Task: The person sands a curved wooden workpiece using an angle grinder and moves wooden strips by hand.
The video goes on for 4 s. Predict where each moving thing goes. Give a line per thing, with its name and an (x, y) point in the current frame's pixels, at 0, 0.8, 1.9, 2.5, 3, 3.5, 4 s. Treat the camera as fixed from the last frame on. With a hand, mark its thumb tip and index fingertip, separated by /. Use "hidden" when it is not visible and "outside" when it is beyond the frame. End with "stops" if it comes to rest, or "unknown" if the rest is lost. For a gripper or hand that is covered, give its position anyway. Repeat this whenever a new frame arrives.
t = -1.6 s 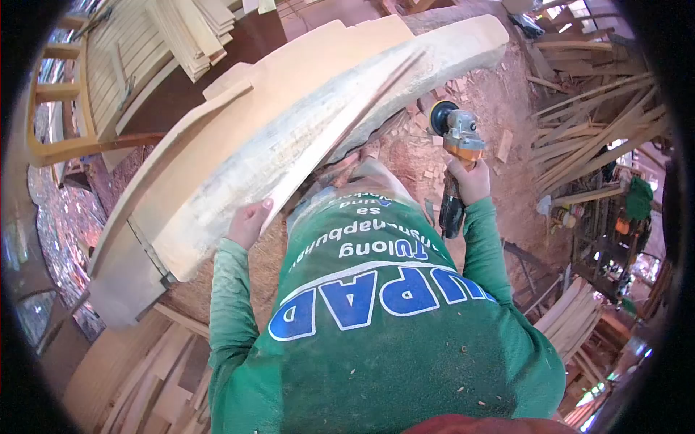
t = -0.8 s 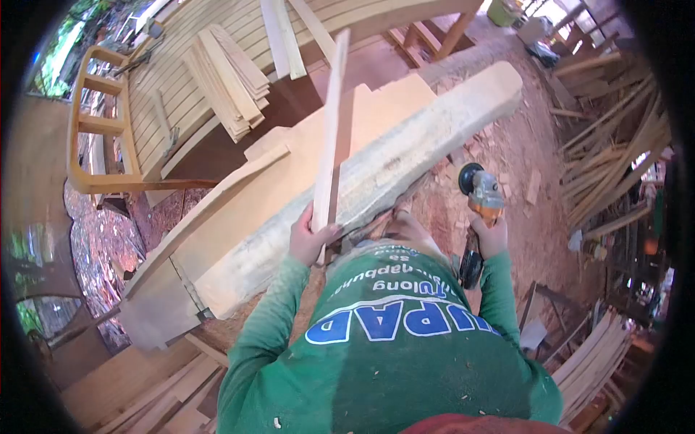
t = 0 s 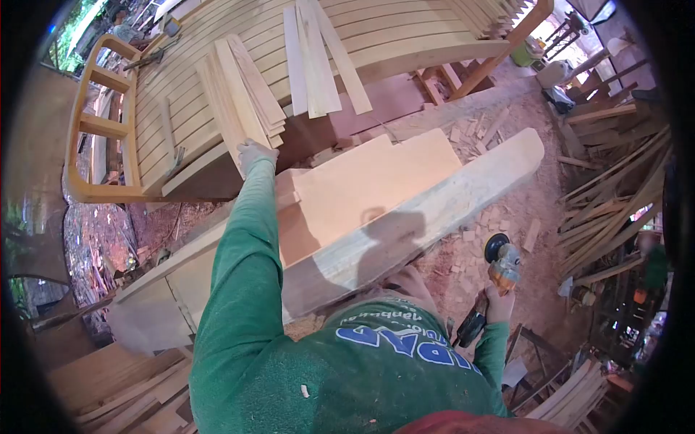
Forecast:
orange and grey angle grinder: (502, 277) (518, 268) (351, 311) (417, 277) (449, 256) (450, 243) (338, 290)
cream wooden strip: (240, 95) (332, 161) (351, 255) (356, 244) stops
left hand: (274, 154)/(249, 144) (296, 275)/(276, 265) (280, 328)/(269, 314) outside (581, 402)/(599, 376) outside outside
right hand: (489, 284)/(493, 278) (502, 275)/(508, 264) (336, 328)/(351, 307) (403, 294)/(417, 284) (441, 274)/(452, 261) (440, 255)/(437, 245) (327, 302)/(343, 295)

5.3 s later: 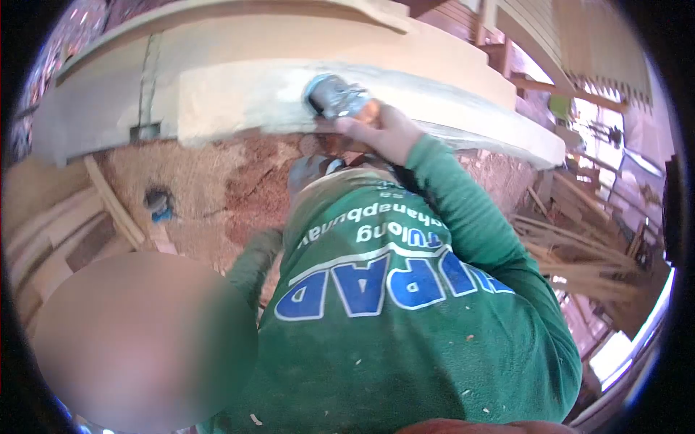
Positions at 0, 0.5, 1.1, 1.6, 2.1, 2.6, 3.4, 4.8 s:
orange and grey angle grinder: (364, 111) (458, 135) (531, 163) (534, 159) (474, 136) (370, 111) (490, 143) (518, 162)
cream wooden strip: (418, 109) (418, 109) (452, 121) (455, 118) (432, 106) (433, 102) (463, 110) (480, 123)
left hand: (286, 242)/(284, 232) (304, 194)/(301, 187) (399, 123)/(358, 86) (397, 114)/(348, 85) (325, 113)/(304, 86) (269, 113)/(259, 100) (404, 101)/(396, 89) (417, 90)/(400, 91)
right hand: (339, 126)/(348, 116) (444, 137)/(440, 130) (527, 160)/(517, 160) (540, 156)/(524, 157) (469, 136)/(459, 136) (351, 120)/(371, 121) (485, 138)/(474, 142) (521, 155)/(505, 160)

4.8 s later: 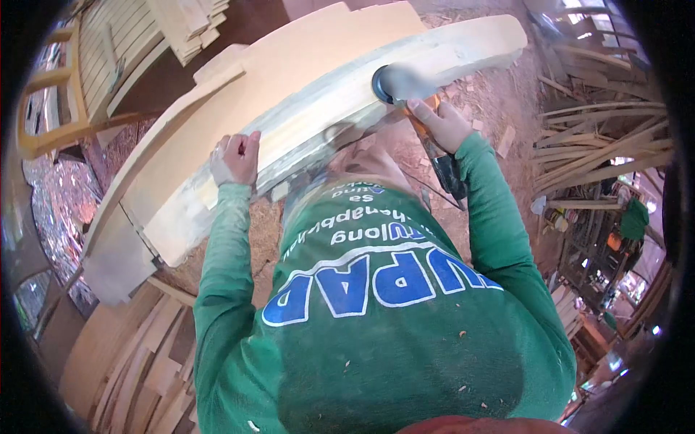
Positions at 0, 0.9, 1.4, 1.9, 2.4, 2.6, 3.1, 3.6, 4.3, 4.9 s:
orange and grey angle grinder: (422, 106) (229, 195) (253, 174) (421, 97) (464, 86) (447, 91) (523, 113) (450, 96) (275, 169) (236, 195)
cream wooden strip: (324, 116) (253, 165) (253, 154) (311, 118) (350, 99) (351, 99) (384, 85) (339, 111) (301, 125) (301, 125)
left hand: (257, 136)/(247, 149) (175, 215)/(174, 215) (209, 196)/(205, 193) (303, 143)/(297, 125) (362, 129)/(351, 95) (363, 135)/(352, 94) (362, 132)/(359, 114) (307, 152)/(290, 132) (191, 212)/(173, 206) (178, 232)/(165, 224)
right hand: (409, 102)/(412, 111) (213, 220)/(240, 194) (233, 198)/(261, 178) (407, 90)/(413, 99) (458, 76)/(443, 79) (439, 93)/(438, 95) (519, 106)/(506, 105) (444, 97)/(446, 99) (258, 193)/(286, 169) (219, 220)/(245, 192)

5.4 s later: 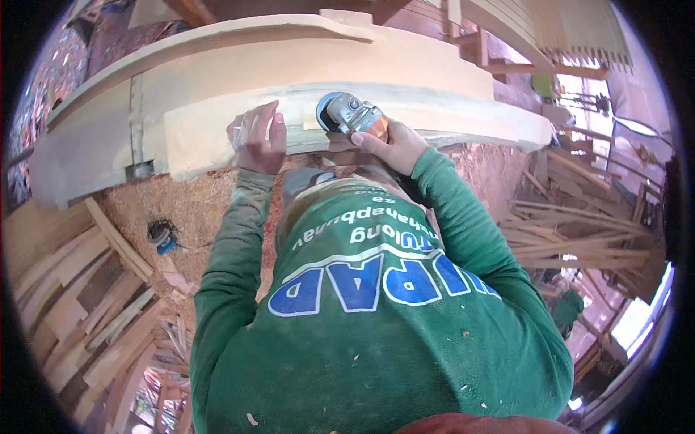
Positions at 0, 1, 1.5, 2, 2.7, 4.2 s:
orange and grey angle grinder: (372, 127) (505, 157) (531, 156) (503, 144) (376, 125) (528, 153)
cream wooden strip: (410, 115) (446, 121) (469, 124) (460, 120) (427, 112) (492, 120)
left hand: (278, 117)/(277, 104) (438, 118)/(433, 108) (452, 115)/(443, 107) (422, 112)/(416, 109) (244, 115)/(237, 111) (442, 112)/(429, 109)
right hand: (355, 140)/(368, 132) (502, 153)/(494, 156) (532, 150)/(520, 156) (502, 141)/(490, 143) (365, 137)/(373, 133) (528, 148)/(517, 155)

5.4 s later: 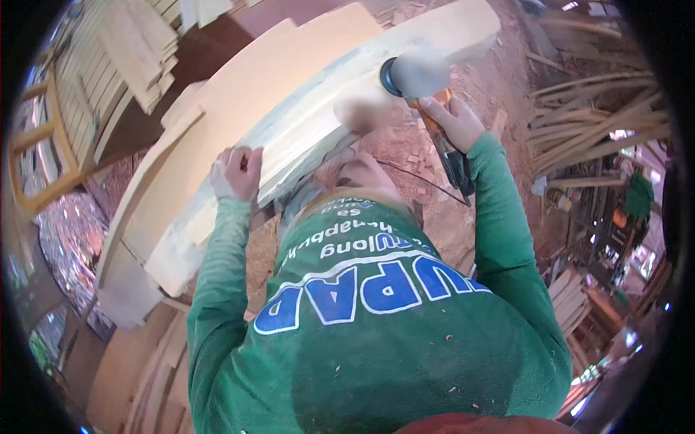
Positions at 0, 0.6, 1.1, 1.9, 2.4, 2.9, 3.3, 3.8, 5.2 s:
orange and grey angle grinder: (432, 101) (291, 190) (212, 239) (310, 156) (445, 78) (431, 102) (480, 128) (471, 116) (427, 74)
cream wooden strip: (299, 136) (229, 208) (225, 210) (260, 173) (327, 119) (310, 132) (311, 121) (177, 28) outside
left hand: (259, 150)/(250, 160) (186, 206)/(181, 204) (161, 252)/(157, 249) (234, 212)/(215, 195) (260, 186)/(244, 169) (246, 210)/(224, 185) (230, 206)/(220, 205) (177, 37)/(179, 42) (142, 81)/(138, 86)
right hand: (423, 100)/(429, 112) (275, 209)/(294, 187) (204, 262)/(222, 236) (286, 176)/(310, 151) (432, 76)/(430, 84) (417, 101)/(426, 108) (477, 118)/(468, 114) (463, 109)/(459, 104) (404, 90)/(411, 71)

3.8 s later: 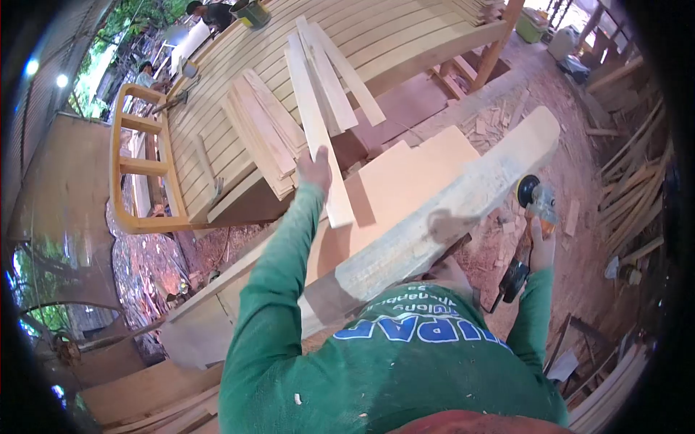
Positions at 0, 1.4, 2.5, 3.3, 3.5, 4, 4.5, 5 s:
orange and grey angle grinder: (542, 222) (511, 196) (508, 245) (357, 302) (324, 318) (369, 295) (482, 233) (466, 227)
cream wooden strip: (317, 136) (324, 74) hidden hidden hidden hidden hidden hidden
pinkish wooden strip: (265, 125) (252, 125) (385, 268) (341, 299) (343, 300) (343, 296) (394, 258) (390, 264)
left hand: (324, 147)/(323, 151) (274, 169)/(267, 172) (330, 312)/(320, 289) (302, 313)/(296, 307) (279, 324)/(275, 320) (317, 308)/(314, 303) (353, 277)/(332, 262) (341, 272)/(331, 263)
right hand: (536, 219)/(534, 213) (496, 211)/(500, 194) (496, 254)/(498, 248) (347, 317)/(359, 299) (314, 336)/(331, 317) (353, 312)/(374, 293) (469, 241)/(477, 235) (454, 224)/(459, 223)

